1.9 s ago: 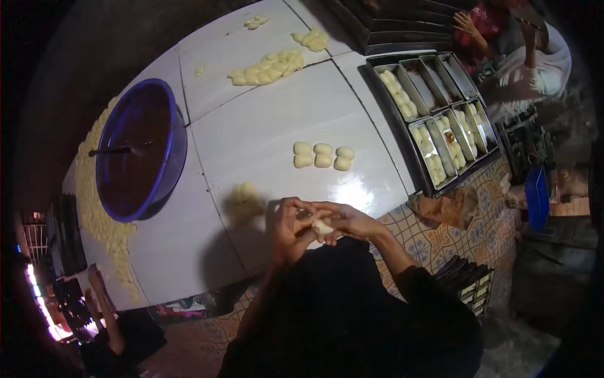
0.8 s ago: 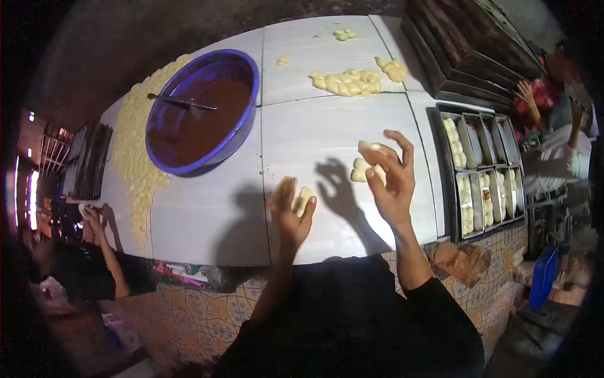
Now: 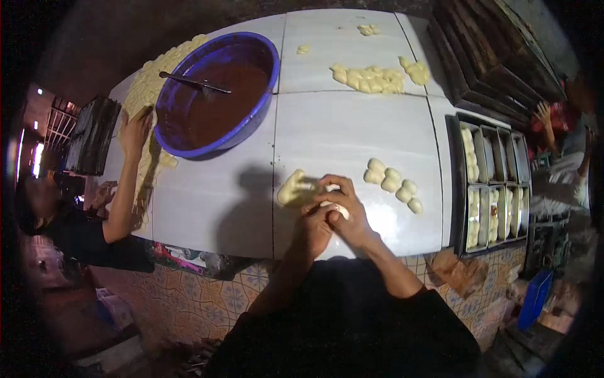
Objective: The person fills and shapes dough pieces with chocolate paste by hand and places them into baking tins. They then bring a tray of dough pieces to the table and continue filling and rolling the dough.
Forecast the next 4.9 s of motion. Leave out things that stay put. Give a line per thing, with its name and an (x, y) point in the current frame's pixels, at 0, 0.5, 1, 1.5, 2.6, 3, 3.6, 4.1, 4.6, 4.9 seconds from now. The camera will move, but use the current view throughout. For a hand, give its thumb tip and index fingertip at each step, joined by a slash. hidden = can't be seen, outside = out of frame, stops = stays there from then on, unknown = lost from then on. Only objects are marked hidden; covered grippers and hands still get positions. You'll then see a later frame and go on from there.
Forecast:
pale dough piece: (334, 208) (225, 111) (309, 166) (343, 210) (421, 199) stops
pale dough piece: hidden hidden hidden hidden (314, 198) (351, 227) (334, 206) (244, 121) (308, 170) (317, 190)
left hand: (324, 201)/(331, 190) (250, 87)/(250, 109) (283, 147)/(303, 147) (341, 208)/(342, 204) (294, 207)/(282, 183) (320, 215)/(313, 188) (317, 197)/(327, 185) (247, 88)/(245, 105) (304, 171)/(303, 160) (320, 199)/(317, 177)
right hand: (328, 207)/(319, 192) (317, 193)/(318, 158) (326, 169)/(318, 166) (347, 210)/(344, 199) (326, 203)/(322, 186) (347, 240)/(340, 225) (320, 211)/(314, 187) (327, 177)/(328, 149) (319, 176)/(315, 167) (327, 200)/(321, 184)

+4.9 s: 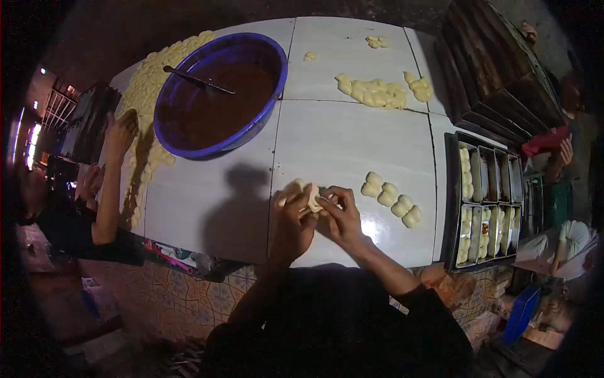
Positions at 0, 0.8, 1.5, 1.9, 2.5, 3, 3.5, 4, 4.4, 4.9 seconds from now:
pale dough piece: (314, 198) (339, 200) (342, 187) (344, 180) stops
pale dough piece: hidden hidden (318, 182) (331, 211) (261, 103) (307, 155) (332, 206) (339, 233) (345, 171) (350, 171)
pale dough piece: hidden hidden hidden hidden hidden hidden hidden hidden (288, 209) (309, 240)
left hand: (318, 209)/(316, 186) (314, 211)/(307, 196) (294, 213)/(273, 187) (331, 210)/(328, 200) (229, 91)/(257, 89) (273, 123)/(302, 138) (328, 208)/(327, 199) (336, 222)/(330, 199) (258, 206)/(256, 199) (286, 213)/(285, 190)
right hand: (323, 209)/(319, 193) (345, 204)/(342, 185) (316, 178)/(320, 171) (335, 195)/(329, 189) (356, 192)/(339, 163) (331, 172)/(316, 163) (338, 204)/(337, 195) (335, 227)/(322, 216) (358, 173)/(357, 155) (309, 249)/(306, 239)

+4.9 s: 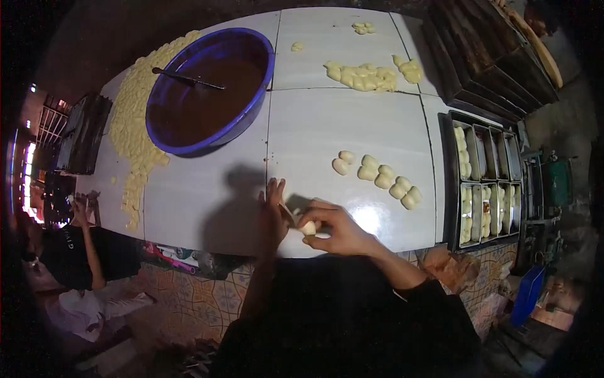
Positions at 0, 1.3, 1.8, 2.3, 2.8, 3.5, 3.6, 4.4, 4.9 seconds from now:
pale dough piece: (308, 227) (321, 204) (251, 105) (272, 133) (316, 195) hidden hidden (324, 161) (324, 161)
pale dough piece: hidden hidden hidden hidden hidden hidden hidden (316, 198) (278, 115)
left hand: (284, 204)/(281, 180) (314, 203)/(314, 197) (201, 100)/(249, 87) (220, 117)/(253, 115) (310, 197)/(310, 187) (286, 191)/(275, 178) (279, 189)/(269, 179) (315, 202)/(313, 192) (230, 107)/(265, 105)
right hand: (308, 236)/(305, 226) (342, 180)/(327, 171) (347, 187)/(324, 149) (332, 169)/(322, 152) (323, 196)/(320, 183) (326, 171)/(322, 159) (326, 168)/(322, 156) (334, 181)/(321, 176) (332, 169)/(319, 134)

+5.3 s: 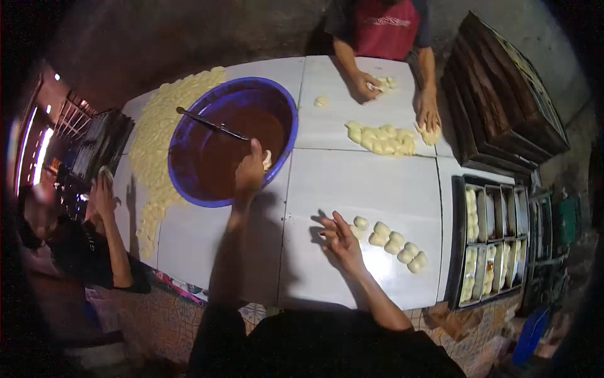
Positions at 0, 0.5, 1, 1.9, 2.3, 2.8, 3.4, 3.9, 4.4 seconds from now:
pale dough piece: (266, 160) (315, 243) (328, 271) hidden hidden hidden hidden hidden hidden
cluster of four dough balls: (387, 238) (387, 238) (387, 238) (387, 238) (387, 238) (387, 238) (387, 238) (379, 227) (495, 211)
pair of dough balls: (408, 252) (408, 252) (408, 252) (408, 252) (402, 246) (513, 236) (519, 266) stops
left hand: (262, 150)/(261, 160) (317, 254)/(316, 243) (325, 258)/(322, 254) (355, 244)/(365, 213) (355, 239)/(358, 215) (306, 231)/(297, 222) (310, 242)/(303, 236) (328, 244)/(320, 237) (329, 239)/(320, 232)
right hand: (331, 235)/(333, 210) (326, 257)/(325, 246) (332, 264)/(330, 254) (403, 252)/(416, 231) (399, 249)/(406, 237) (512, 233)/(509, 228) (515, 262)/(526, 258) (375, 235)/(377, 222) (494, 206)/(490, 205)

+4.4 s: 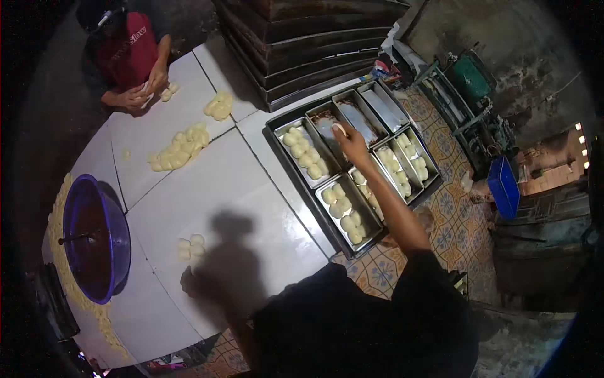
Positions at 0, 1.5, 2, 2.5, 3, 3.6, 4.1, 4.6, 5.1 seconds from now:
cluster of four dough balls: (338, 130) hidden (322, 124) stops
left hand: (195, 267)/(187, 266) (194, 296)/(186, 297) (197, 298)/(189, 297) (197, 300)/(188, 300) (198, 299)/(188, 299) (195, 295)/(186, 295) (192, 295)/(184, 295) (195, 299)/(186, 298) (211, 292)/(193, 294)
right hand: (329, 129)/(329, 129) (320, 119)/(320, 103) (340, 153)/(333, 137) (328, 142)/(324, 129) (321, 131)/(315, 118) (354, 152)/(350, 145) (413, 167)/(409, 159) (417, 170)/(418, 159) (280, 275)/(266, 266)

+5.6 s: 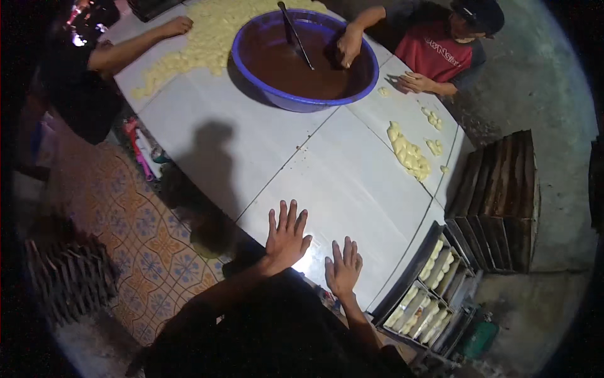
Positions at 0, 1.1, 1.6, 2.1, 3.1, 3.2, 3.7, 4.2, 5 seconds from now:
dark tray of dough pieces: hidden hidden hidden (109, 57) (109, 57) (109, 57) (109, 57) (109, 57) (96, 67)
left hand: (309, 234)/(303, 210) (319, 228)/(313, 203) (197, 300)/(194, 298) (153, 313)/(155, 309) (60, 199)/(63, 199) (62, 174)/(65, 173) (72, 115)/(71, 115) (78, 106)/(81, 110) (72, 91)/(78, 93)
right hand: (328, 256)/(336, 241) (337, 245)/(346, 228) (374, 236)/(387, 229) (216, 255)/(216, 255) (116, 150)/(120, 151) (123, 146)/(127, 143) (96, 93)/(99, 91) (105, 81)/(105, 85) (83, 68)/(87, 64)

